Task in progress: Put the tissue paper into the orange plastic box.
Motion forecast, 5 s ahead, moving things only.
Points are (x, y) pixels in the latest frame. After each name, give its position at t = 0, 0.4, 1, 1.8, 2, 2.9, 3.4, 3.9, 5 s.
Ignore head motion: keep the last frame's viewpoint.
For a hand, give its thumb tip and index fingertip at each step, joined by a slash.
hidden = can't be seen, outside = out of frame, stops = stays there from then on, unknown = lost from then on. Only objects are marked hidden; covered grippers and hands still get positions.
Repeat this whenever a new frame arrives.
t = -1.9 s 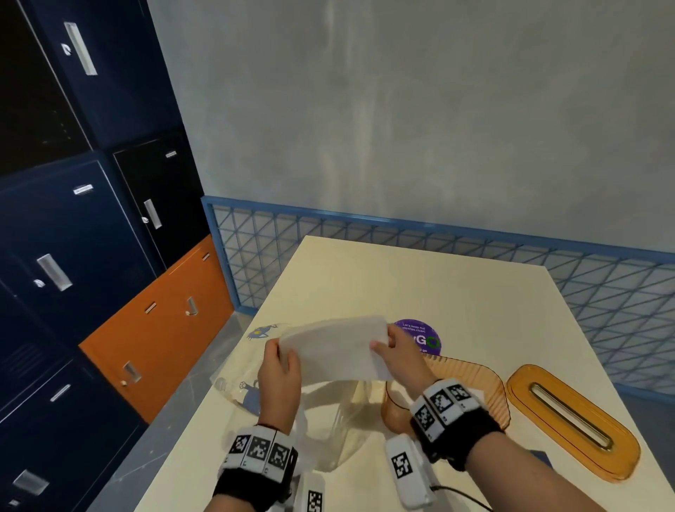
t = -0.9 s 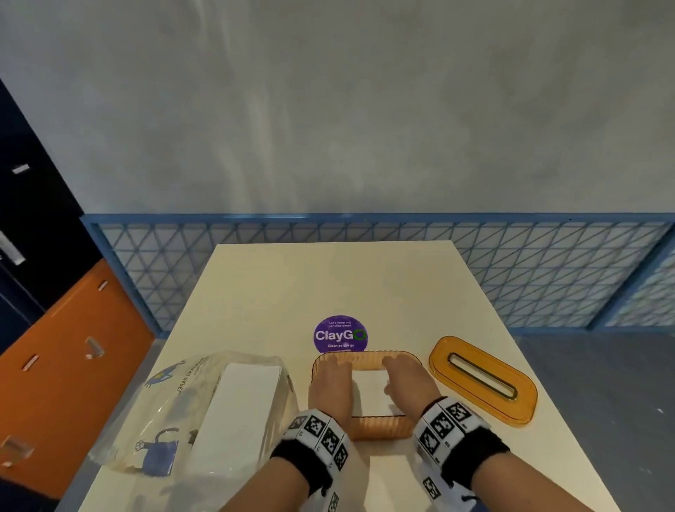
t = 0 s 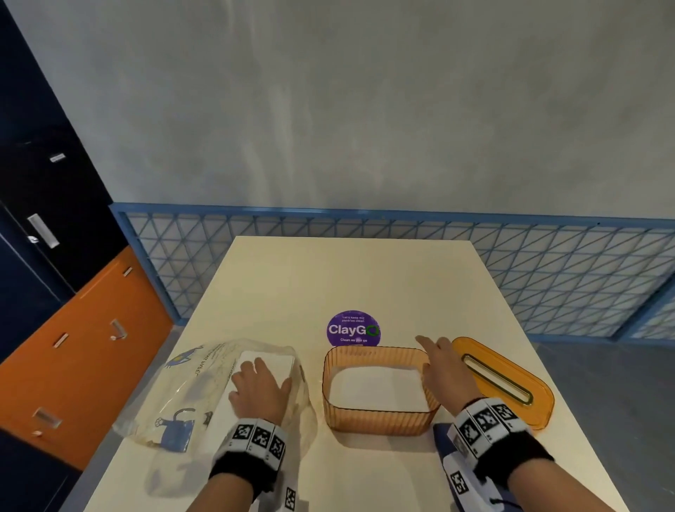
white tissue stack: (264, 369) (257, 368) (248, 370) (272, 345) (243, 380) (240, 400) (231, 384) (229, 387) (248, 380)
left hand: (287, 374)/(262, 363) (279, 373)/(261, 371) (261, 374)/(264, 382) (268, 379)/(272, 368) (272, 402)/(280, 378) (213, 388)/(229, 386) (201, 384)/(195, 366) (201, 381)/(194, 364) (206, 386)/(204, 375)
right hand: (429, 362)/(417, 333) (436, 362)/(431, 361) (434, 363)/(432, 361) (271, 316)/(266, 354) (266, 350)/(257, 349) (252, 364)/(235, 339) (272, 346)/(271, 309) (271, 350)/(269, 328) (288, 374)/(285, 365)

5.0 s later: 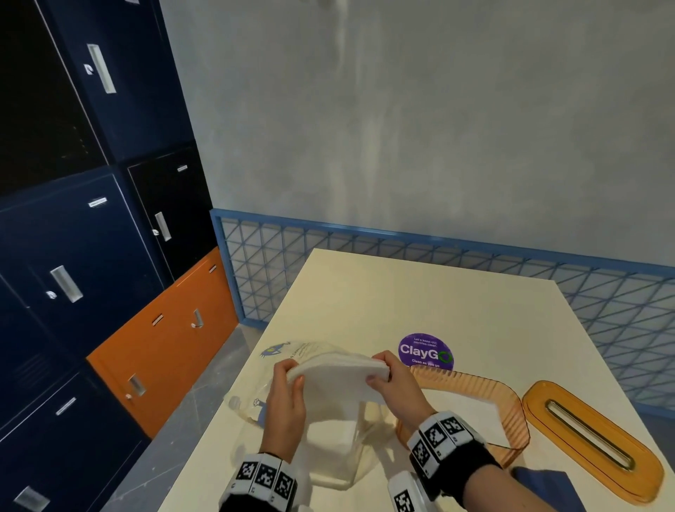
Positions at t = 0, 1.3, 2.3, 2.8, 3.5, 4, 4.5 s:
white tissue stack: (337, 378) (486, 399) (483, 412) stops
white tissue stack: hidden hidden (341, 376) (334, 372) (333, 361) (367, 360) (362, 359)
left hand: (301, 376)/(300, 366) (432, 417)/(436, 394) (365, 393)/(337, 376) (349, 385)/(342, 382) (325, 368)/(321, 378) (349, 359)/(352, 355) (330, 365)/(296, 337)
right hand: (371, 381)/(371, 371) (486, 402)/(476, 379) (515, 411)/(506, 376) (516, 413)/(508, 379) (511, 406)/(510, 371) (402, 319)/(378, 358) (388, 340)/(377, 332)

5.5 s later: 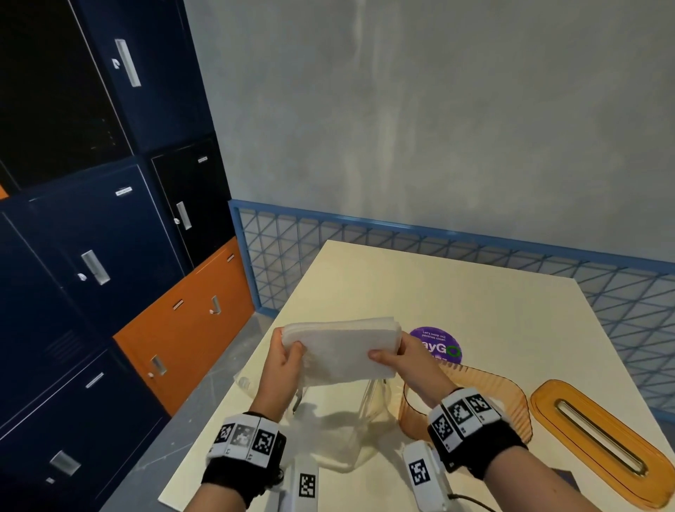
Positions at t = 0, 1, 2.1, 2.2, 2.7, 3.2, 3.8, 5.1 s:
white tissue stack: (341, 350) (339, 373) (466, 399) (465, 400) (461, 405) (465, 405) (462, 410) (462, 410)
left hand: (298, 339)/(303, 327) (298, 374)/(297, 352) (424, 372)/(425, 368) (422, 380)/(424, 373) (427, 397)/(438, 386) (433, 395)/(444, 383) (366, 385)/(343, 365) (349, 387)/(343, 370)
right hand: (369, 351)/(370, 333) (378, 377)/(375, 361) (500, 396)/(505, 388) (499, 401)/(505, 386) (491, 418)/(477, 397) (494, 410)/(481, 394) (524, 403)/(520, 382) (523, 403)/(522, 380)

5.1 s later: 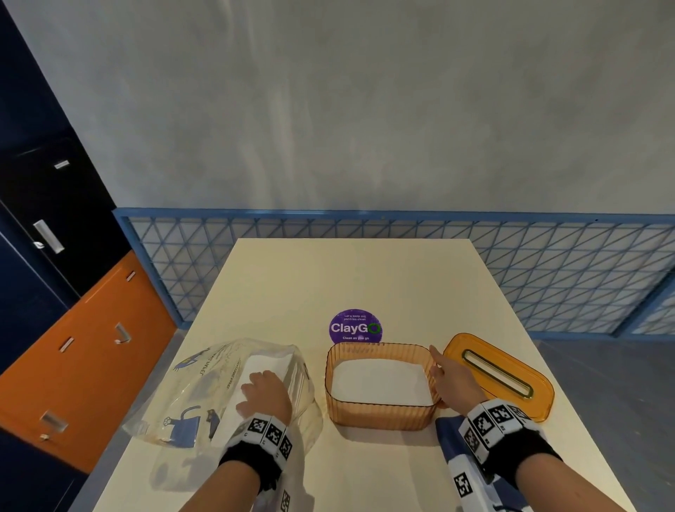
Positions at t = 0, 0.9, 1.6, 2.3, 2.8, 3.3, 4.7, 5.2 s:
white tissue stack: (262, 369) (328, 348) (386, 369) (387, 362) (392, 375) (387, 379) (420, 391) (420, 391)
white tissue stack: hidden hidden hidden hidden hidden hidden (262, 374) (283, 335)
left hand: (273, 393)/(266, 376) (344, 392)/(345, 342) (350, 350)/(345, 338) (336, 350)/(330, 329) (344, 362)/(352, 329) (354, 392)/(368, 365) (273, 393)/(272, 383) (260, 350)/(260, 354)
right hand: (433, 365)/(431, 343) (345, 327)/(338, 324) (413, 361)/(410, 347) (418, 362)/(420, 347) (415, 373)/(408, 345) (411, 399)/(388, 367) (434, 377)/(433, 346) (405, 330)/(406, 329)

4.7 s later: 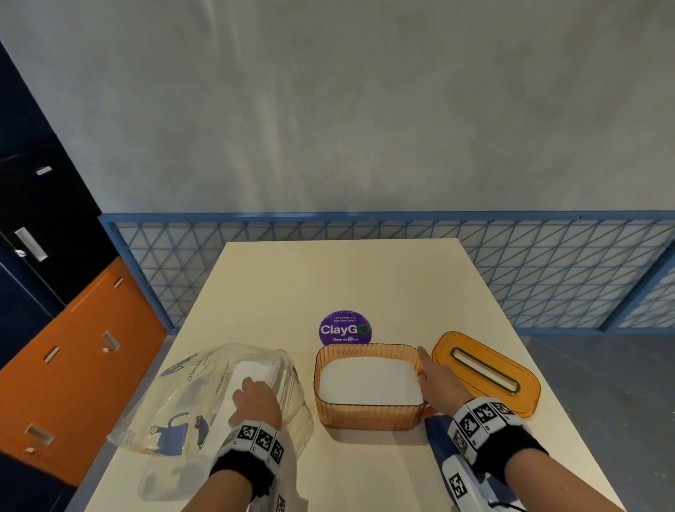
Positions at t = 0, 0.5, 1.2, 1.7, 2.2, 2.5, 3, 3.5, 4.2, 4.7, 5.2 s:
white tissue stack: (251, 378) (267, 339) (377, 349) (373, 331) (377, 345) (380, 358) (378, 376) (372, 380) stops
left hand: (262, 397)/(261, 387) (246, 354)/(246, 359) (380, 384)/(380, 352) (331, 340)/(330, 317) (330, 360)/(326, 339) (330, 359)/(329, 345) (324, 365)/(327, 338) (332, 393)/(354, 364) (276, 389)/(252, 375) (271, 393)/(249, 385) (263, 403)/(251, 391)
right hand: (422, 376)/(421, 345) (391, 330)/(393, 329) (383, 342)/(375, 329) (390, 328)/(386, 316) (400, 351)/(395, 340) (402, 359)/(401, 349) (406, 365)/(401, 339) (397, 395)/(377, 366) (411, 359)/(414, 334) (418, 361)/(414, 346) (419, 363)/(416, 344)

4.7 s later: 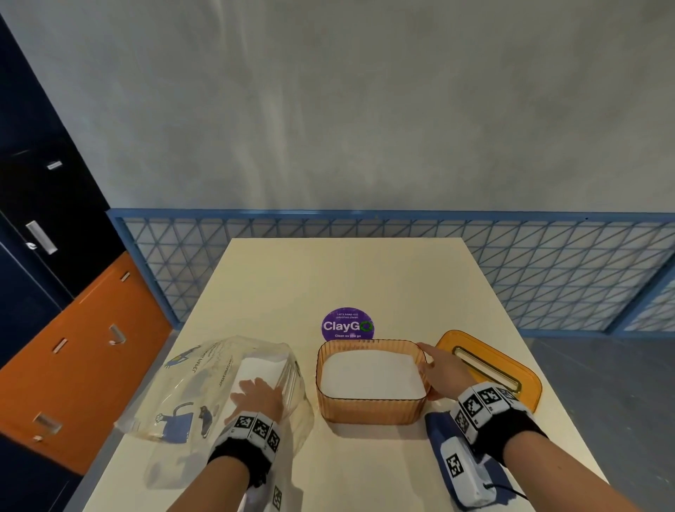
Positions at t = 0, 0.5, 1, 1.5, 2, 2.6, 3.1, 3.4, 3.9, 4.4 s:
white tissue stack: (258, 375) (256, 375) (262, 334) (349, 322) (366, 321) (368, 313) (361, 325) (360, 324) (374, 341) (375, 367)
left hand: (273, 386)/(252, 378) (265, 396)/(254, 384) (250, 347)/(252, 360) (356, 368)/(351, 320) (322, 313)/(326, 299) (335, 327)/(319, 292) (321, 312)/(327, 309) (321, 320)/(330, 313) (329, 345)/(331, 341) (323, 352)/(325, 340)
right hand: (420, 358)/(415, 343) (420, 360)/(418, 341) (414, 320)/(405, 316) (373, 306)/(363, 295) (398, 311)/(392, 293) (407, 304)/(392, 306) (386, 340)/(404, 282) (395, 325)/(393, 318) (406, 342)/(406, 329) (408, 354)/(414, 333)

